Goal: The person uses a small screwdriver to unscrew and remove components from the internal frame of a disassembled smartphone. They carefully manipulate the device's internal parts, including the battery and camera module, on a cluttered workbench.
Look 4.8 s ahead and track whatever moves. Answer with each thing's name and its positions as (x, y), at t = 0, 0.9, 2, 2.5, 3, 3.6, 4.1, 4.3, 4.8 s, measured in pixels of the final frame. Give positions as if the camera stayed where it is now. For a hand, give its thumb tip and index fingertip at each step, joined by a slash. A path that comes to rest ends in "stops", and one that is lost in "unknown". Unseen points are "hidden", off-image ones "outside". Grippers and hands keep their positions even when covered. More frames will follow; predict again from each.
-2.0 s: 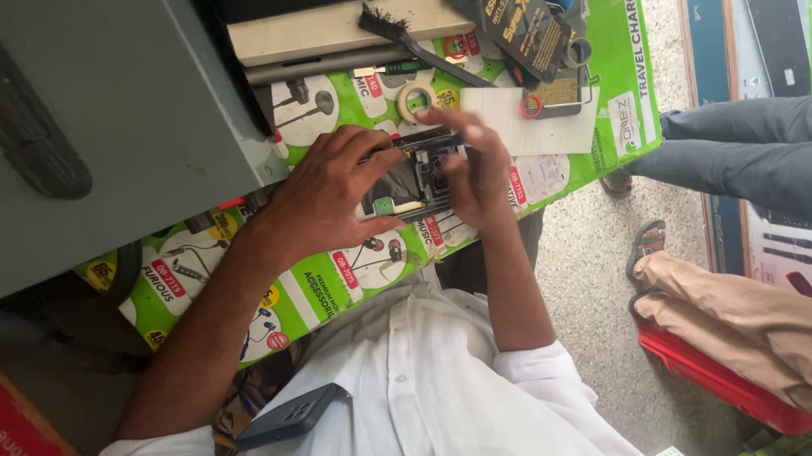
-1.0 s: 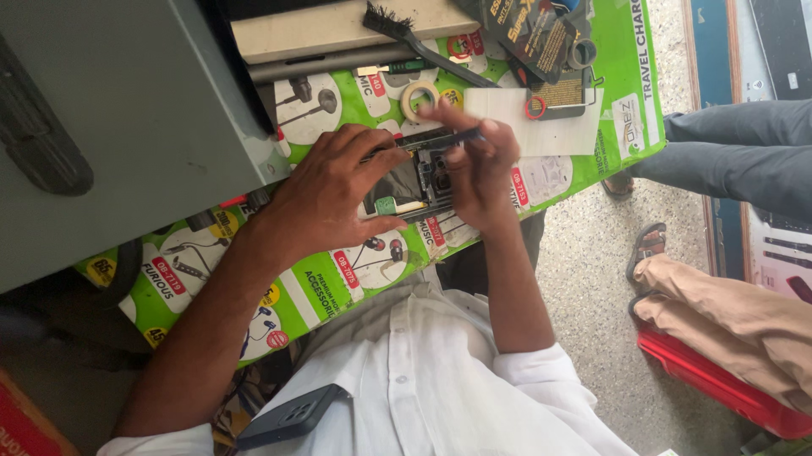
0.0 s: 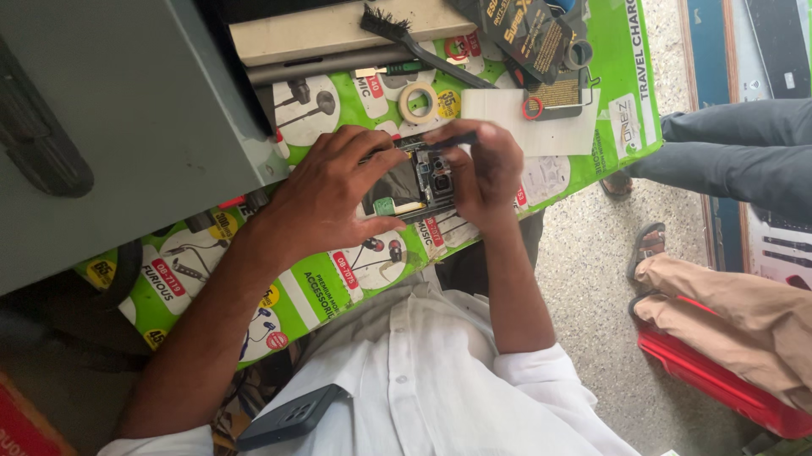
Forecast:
small blue screwdriver: (449, 141) (443, 144) (467, 136) (465, 135) (463, 134) (461, 137) (443, 149) (454, 147) (453, 149)
left hand: (395, 233)/(399, 156) (396, 231)/(399, 155) (397, 214)/(394, 143) stops
right hand: (448, 144)/(482, 120) (446, 159)/(471, 137) (453, 144)/(506, 119) (452, 145)/(502, 121) (452, 143)/(501, 118) (452, 147)/(494, 119) (446, 155)/(475, 140) (449, 152)/(477, 139) (451, 146)/(487, 136)

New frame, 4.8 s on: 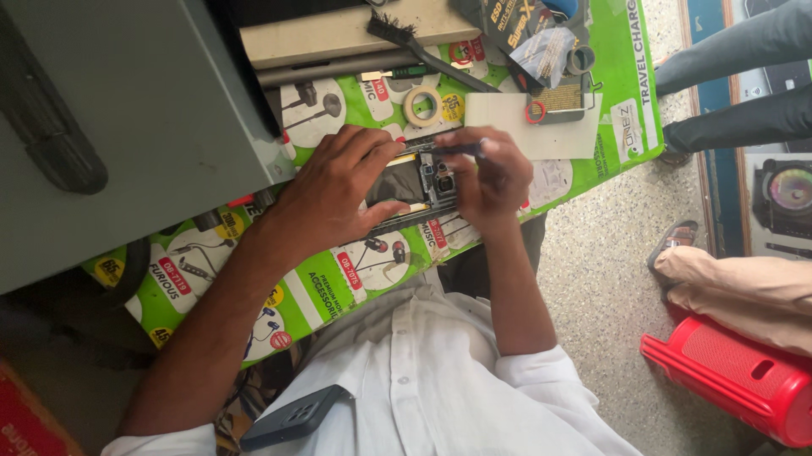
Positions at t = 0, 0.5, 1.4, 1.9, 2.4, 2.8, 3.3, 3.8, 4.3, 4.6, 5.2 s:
small blue screwdriver: (454, 149) (461, 148) (475, 136) (472, 137) (451, 141) (452, 155) (447, 148) (449, 145) (476, 133) (471, 136) (509, 123)
left hand: (401, 215)/(398, 146) (400, 214)/(399, 144) (400, 216)/(399, 145) (399, 215)/(398, 144) (400, 215)/(397, 142) (400, 216)/(397, 146) (398, 214)/(397, 143) (399, 214)/(398, 144) (400, 214)/(395, 142) (400, 197)/(398, 151) (381, 202)/(398, 186)
right hand: (452, 147)/(487, 135) (443, 149)/(491, 136) (458, 145)/(512, 123) (457, 145)/(509, 124) (454, 151)/(482, 137) (433, 157)/(484, 148) (436, 161)/(484, 139) (443, 164)/(478, 143) (465, 142)/(526, 113) (459, 147)/(519, 116) (498, 129)/(561, 94)

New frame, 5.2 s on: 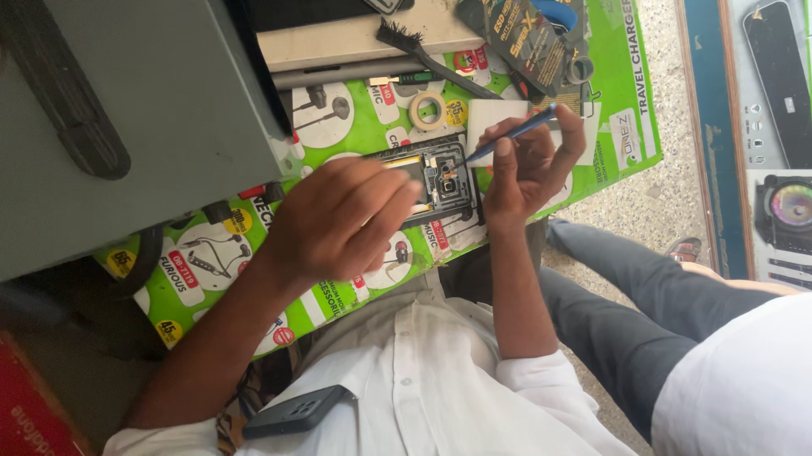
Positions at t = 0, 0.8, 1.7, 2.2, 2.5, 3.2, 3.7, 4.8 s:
small blue screwdriver: (511, 133) (463, 160) (452, 186) (446, 182) (446, 184) (457, 174) (460, 173) (474, 176)
left hand: (387, 204)/(405, 189) (177, 142)/(175, 88) (362, 197)/(370, 174) (399, 229)/(402, 180) (398, 233)/(398, 183) (399, 230)/(399, 177) (399, 231)/(400, 177) (413, 208)/(406, 188)
right hand: (501, 138)/(562, 107) (453, 168)/(480, 144) (441, 187)/(476, 180) (441, 190)/(471, 177) (428, 187)/(469, 170) (460, 183)/(485, 165) (460, 182)/(484, 152) (452, 184)/(517, 156)

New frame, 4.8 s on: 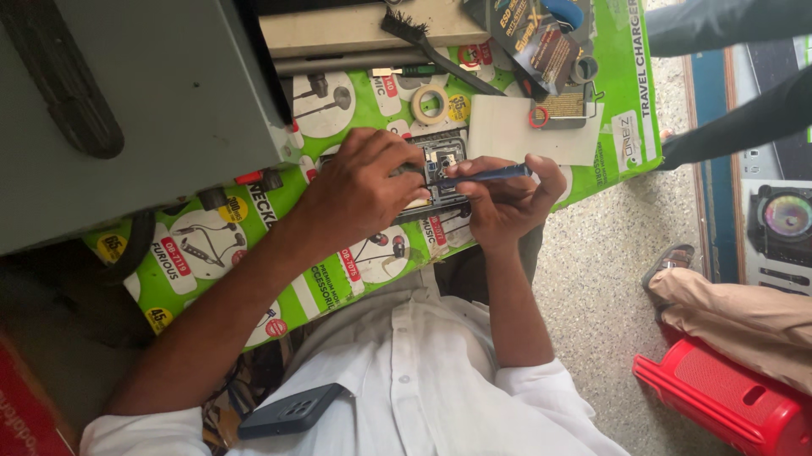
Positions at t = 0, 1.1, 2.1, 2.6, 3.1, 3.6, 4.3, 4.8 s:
small blue screwdriver: (485, 175) (488, 159) (480, 175) (494, 166) (489, 173) (476, 177) (484, 170) (476, 179)
left hand: (422, 203)/(416, 183) (185, 117)/(181, 81) (406, 224)/(414, 158) (402, 229)/(412, 155) stops
right hand: (462, 182)/(530, 156) (470, 163)/(516, 134) (471, 181)/(503, 181) (486, 165)/(525, 157) (476, 166)/(514, 150) (466, 181)/(504, 173) (477, 174)/(518, 160) (462, 181)/(507, 174)

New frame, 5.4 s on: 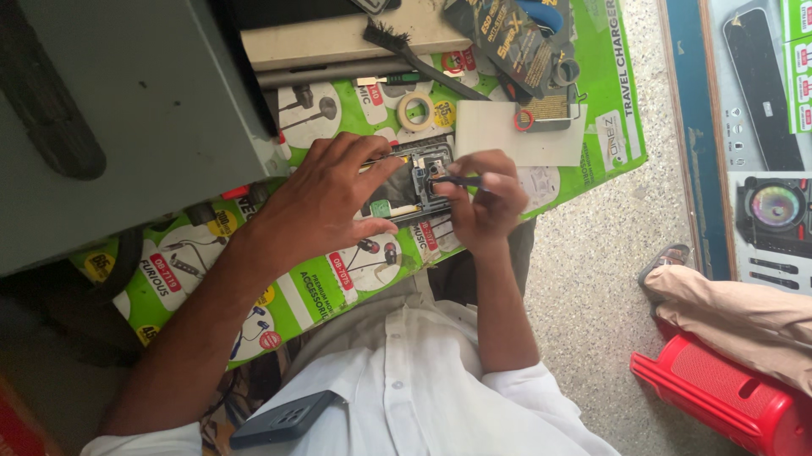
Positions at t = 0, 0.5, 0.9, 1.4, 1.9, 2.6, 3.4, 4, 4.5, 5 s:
small blue screwdriver: (462, 180) (458, 178) (460, 185) (492, 180) (485, 175) (473, 185) (494, 167) (508, 156) (506, 156) (481, 177)
left hand: (386, 238)/(397, 161) (387, 238)/(397, 160) (389, 238)/(397, 160) (386, 239)/(398, 165) (386, 239)/(396, 165) (408, 219)/(406, 185) (179, 127)/(155, 96) (181, 141)/(166, 125) (155, 144)/(144, 122) (397, 223)/(390, 207)
right hand: (444, 175)/(491, 167) (456, 187)/(480, 179) (437, 186)/(488, 179) (467, 176)/(534, 173) (460, 175)/(519, 164) (453, 189)/(521, 176) (479, 162)/(542, 158) (495, 149)/(555, 133) (493, 150)/(551, 135) (475, 182)/(501, 174)

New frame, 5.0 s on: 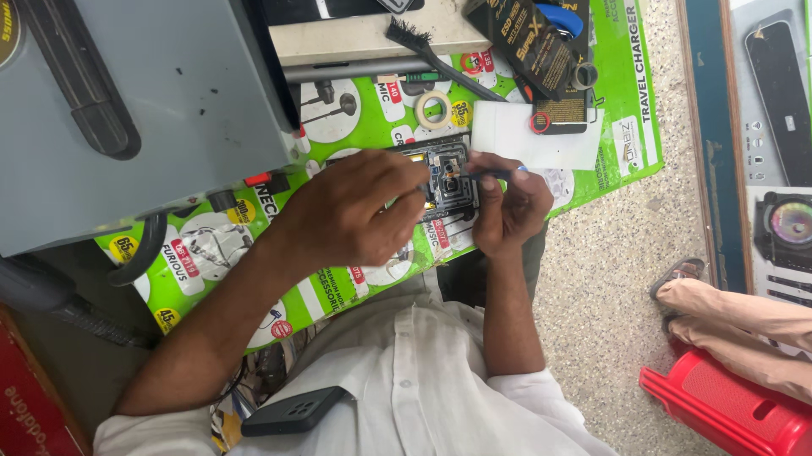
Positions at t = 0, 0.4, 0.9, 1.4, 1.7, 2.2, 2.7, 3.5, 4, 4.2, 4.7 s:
small blue screwdriver: (497, 174) (505, 185) (504, 177) (502, 174) (498, 176) (509, 178) (492, 178) (511, 179) (496, 176) (488, 173) (532, 147)
left hand: (413, 214)/(408, 197) (401, 237)/(416, 170) (400, 237)/(416, 169) (400, 238)/(417, 168) (398, 238)/(417, 169) (397, 239)/(418, 168) (397, 240)/(419, 168) (397, 239)/(417, 166) (417, 214)/(420, 173) (415, 203)/(407, 190) (315, 174)/(322, 161)
right hand: (490, 179)/(518, 170) (488, 187)/(532, 183) (500, 180)/(535, 168) (507, 186)/(536, 164) (502, 190)/(532, 168) (503, 179)/(552, 168) (472, 192)/(522, 175) (503, 178)/(557, 168) (489, 180)/(549, 156) (486, 177)/(542, 152) (524, 146)/(583, 132)

